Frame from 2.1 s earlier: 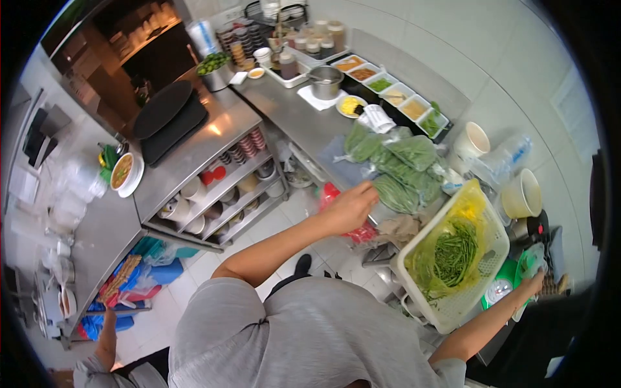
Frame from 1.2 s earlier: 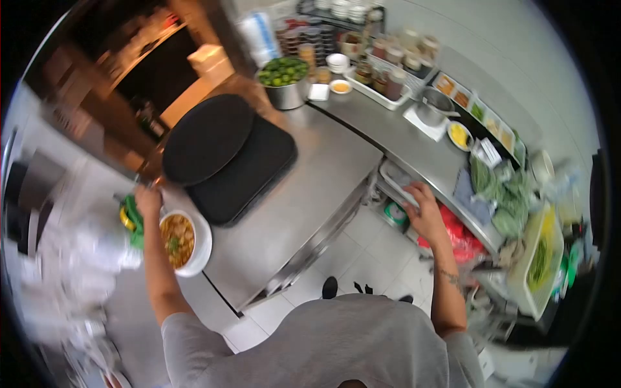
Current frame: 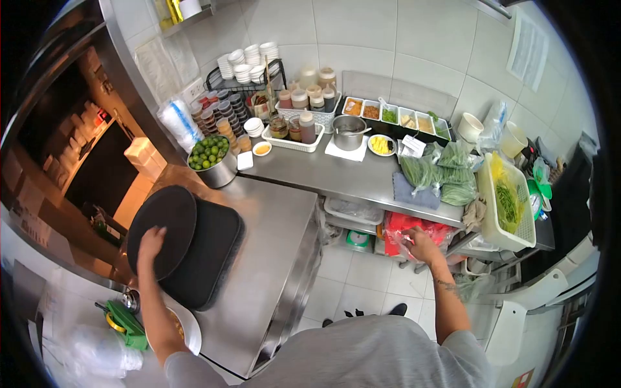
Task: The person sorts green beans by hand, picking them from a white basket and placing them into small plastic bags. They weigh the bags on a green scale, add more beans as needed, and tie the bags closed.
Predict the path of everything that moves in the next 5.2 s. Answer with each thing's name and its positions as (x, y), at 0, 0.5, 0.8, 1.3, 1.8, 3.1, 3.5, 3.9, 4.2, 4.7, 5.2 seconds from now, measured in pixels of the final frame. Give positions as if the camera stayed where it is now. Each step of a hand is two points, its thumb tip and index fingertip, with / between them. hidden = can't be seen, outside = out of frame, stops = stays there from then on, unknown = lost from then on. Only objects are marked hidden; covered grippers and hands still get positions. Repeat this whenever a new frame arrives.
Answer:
left hand: (162, 228)/(159, 230) (318, 170)/(305, 161) (338, 182)/(336, 184) (403, 16)/(401, 11) (380, 5)/(377, 0) (433, 61)/(430, 61) outside outside outside (339, 17)/(336, 18) (365, 52)/(361, 50)
right hand: (405, 242)/(404, 234) (454, 246)/(452, 239) (480, 233)/(474, 227) (475, 206)/(470, 199) (472, 200)/(468, 195) (480, 203)/(476, 193) (450, 179)/(448, 171) (422, 163)/(420, 155) (406, 147)/(403, 139) (403, 152)/(399, 144) (401, 157)/(397, 148)

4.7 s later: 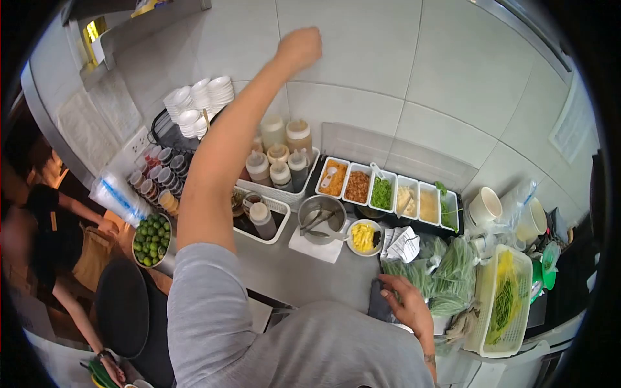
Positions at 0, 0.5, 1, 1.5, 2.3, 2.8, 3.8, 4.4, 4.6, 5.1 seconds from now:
left hand: (317, 40)/(314, 41) (355, 114)/(348, 109) (350, 173)/(342, 169) (406, 275)/(399, 264) (460, 316)/(455, 312) (503, 315)/(504, 311) (503, 334)/(502, 327) (507, 304)/(507, 299) (509, 312)/(512, 306) (508, 336)/(506, 330)
right hand: (385, 294)/(384, 278) (381, 299)/(379, 283) (377, 305)/(376, 289) (398, 318)/(396, 304) (508, 349)/(505, 345) (528, 307)/(528, 301) (518, 306)/(515, 301) (520, 287)/(517, 285) (532, 280)/(529, 275) (523, 309)/(522, 304)

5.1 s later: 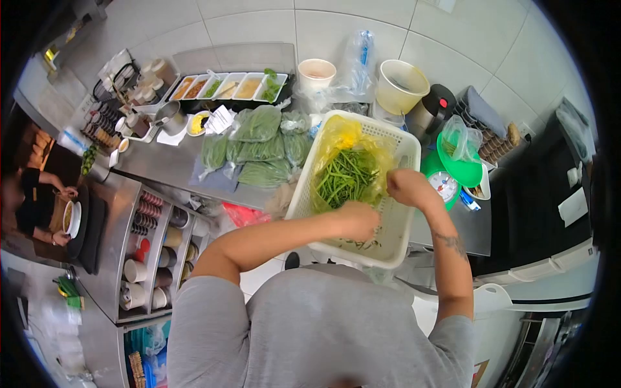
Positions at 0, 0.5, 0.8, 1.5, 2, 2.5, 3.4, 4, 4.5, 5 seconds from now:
yellow plastic bag of green beans: (349, 170) (347, 181) (345, 184) stops
small bunch of green beans: hidden hidden hidden (350, 155) (344, 154) (348, 163) (356, 174) (359, 171) (358, 172) (373, 160)
left hand: (365, 232)/(365, 224) (330, 202)/(330, 192) (325, 209)/(330, 200) (345, 159)/(338, 159) (341, 154)/(336, 155) (343, 175)/(337, 172) (347, 172)/(347, 163) (355, 166)/(352, 163) (354, 174)/(344, 172) (340, 180)/(338, 172)
right hand: (396, 197)/(394, 191) (376, 212)/(371, 210) (361, 177)/(364, 173) (356, 167)/(353, 165) (352, 159)/(344, 160) (349, 157)/(342, 162) (356, 181)/(360, 177) (357, 184)/(361, 177) (354, 181)/(360, 158) (379, 147)/(372, 146)

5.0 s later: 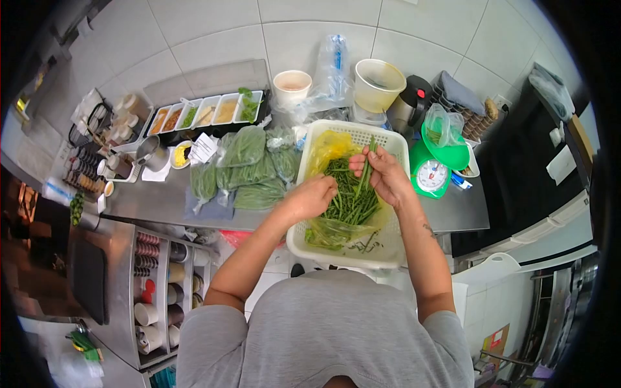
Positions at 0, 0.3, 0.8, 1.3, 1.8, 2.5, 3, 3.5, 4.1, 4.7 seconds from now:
small bunch of green beans: (367, 165) (367, 161) (367, 165) (355, 165) (368, 149) (380, 188) (387, 168) (401, 167) (367, 184) (361, 177)
left hand: (338, 190)/(334, 183) (355, 195)/(350, 202) (336, 178)/(335, 177) (343, 170)/(341, 165) (353, 168)/(357, 176) (364, 219)/(367, 213) (347, 176)/(354, 170) (341, 163)/(338, 159) (362, 187)/(361, 195) (339, 174)/(342, 169)
right hand: (370, 151)/(364, 151) (372, 146)/(366, 144) (379, 148)/(370, 145) (366, 151)/(356, 148) (380, 137)/(371, 135) (381, 200)/(387, 188) (384, 172)/(388, 170) (399, 168)/(404, 164) (362, 170)/(352, 173) (359, 176)/(356, 169)

